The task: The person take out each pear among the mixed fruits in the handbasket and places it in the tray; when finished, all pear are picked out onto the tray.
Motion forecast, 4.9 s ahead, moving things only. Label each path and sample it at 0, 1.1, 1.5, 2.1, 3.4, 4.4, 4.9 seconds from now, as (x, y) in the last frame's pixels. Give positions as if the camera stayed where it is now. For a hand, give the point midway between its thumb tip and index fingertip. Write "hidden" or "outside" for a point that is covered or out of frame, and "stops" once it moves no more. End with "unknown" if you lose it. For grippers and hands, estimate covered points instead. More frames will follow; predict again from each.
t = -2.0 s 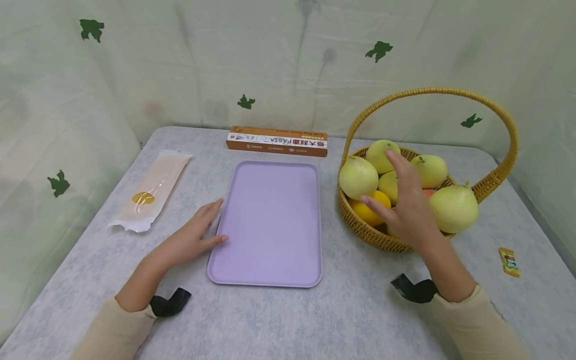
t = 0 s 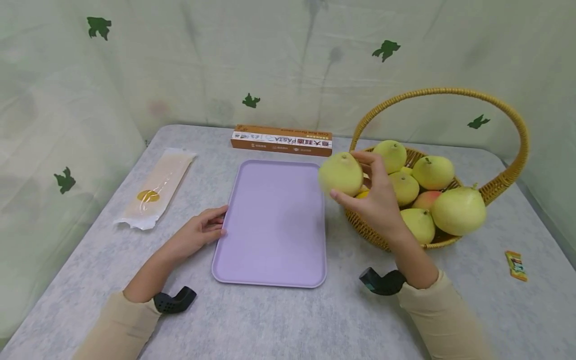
yellow-green pear: (341, 175) (273, 168) stops
right hand: (333, 173) (264, 165) (262, 163) (310, 160) (460, 190) (452, 197) (449, 199)

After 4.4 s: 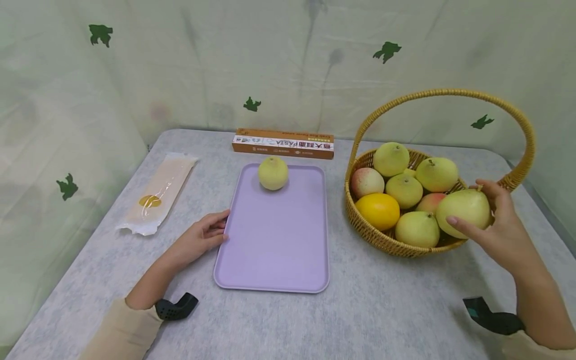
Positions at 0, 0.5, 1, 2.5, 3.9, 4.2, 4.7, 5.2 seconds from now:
yellow-green pear: (463, 213) (464, 214) (461, 209) (305, 176) stops
right hand: (456, 199) (453, 201) (452, 201) (294, 169) (379, 170) (401, 161) (417, 159) (418, 161)

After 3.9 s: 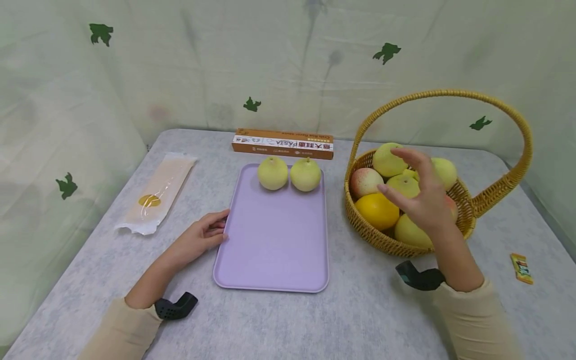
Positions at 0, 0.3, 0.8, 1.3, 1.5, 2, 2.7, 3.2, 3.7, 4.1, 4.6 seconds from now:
yellow-green pear: (436, 174) (436, 174) (436, 174) (436, 174) (434, 175) (433, 175) (429, 168) (344, 180) (277, 200) (273, 206) (270, 206)
right hand: (379, 170) (401, 161) (416, 160) (418, 161) (419, 163) (422, 166) (418, 158) (334, 178) (265, 195) (262, 198) (259, 197)

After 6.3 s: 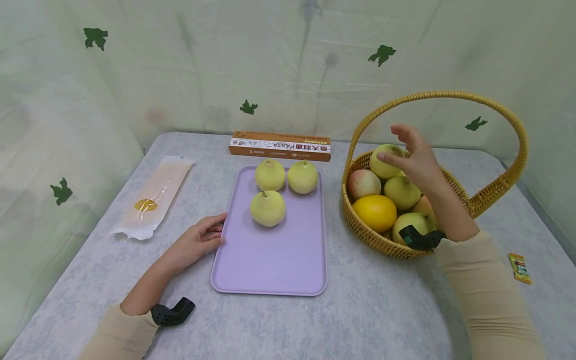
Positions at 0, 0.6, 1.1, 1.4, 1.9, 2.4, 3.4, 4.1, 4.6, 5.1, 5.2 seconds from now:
yellow-green pear: (388, 161) (388, 161) (386, 162) (387, 161) (400, 151) (364, 176) (305, 207) stops
right hand: (378, 139) (373, 150) (373, 152) (372, 153) (386, 140) (350, 169) (294, 200) (372, 186) (398, 179) (397, 181) (395, 182)

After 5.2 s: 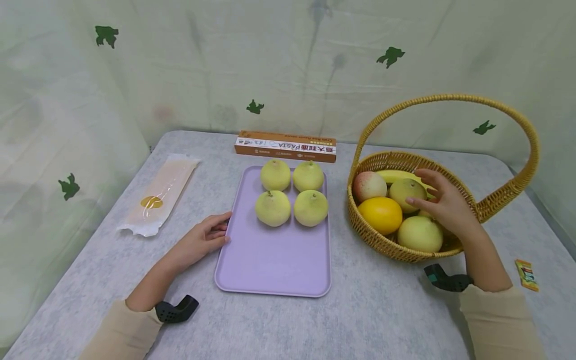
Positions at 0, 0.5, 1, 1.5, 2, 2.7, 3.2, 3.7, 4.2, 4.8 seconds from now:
yellow-green pear: (408, 195) (407, 195) (406, 195) (414, 187) (396, 188) (292, 248) (271, 251) stops
right hand: (402, 184) (398, 188) (396, 188) (404, 181) (388, 186) (278, 244) (258, 247) (259, 247) (341, 220) (409, 215)

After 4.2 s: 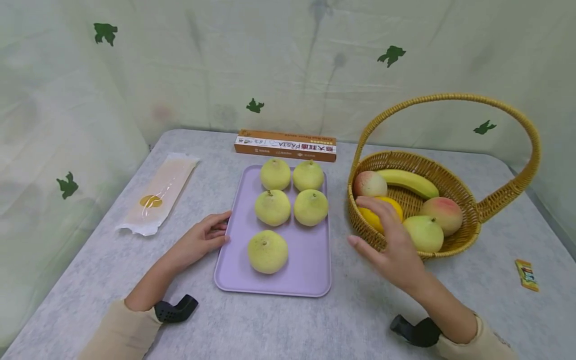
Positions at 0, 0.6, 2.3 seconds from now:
right hand: (342, 220) (410, 215) unknown

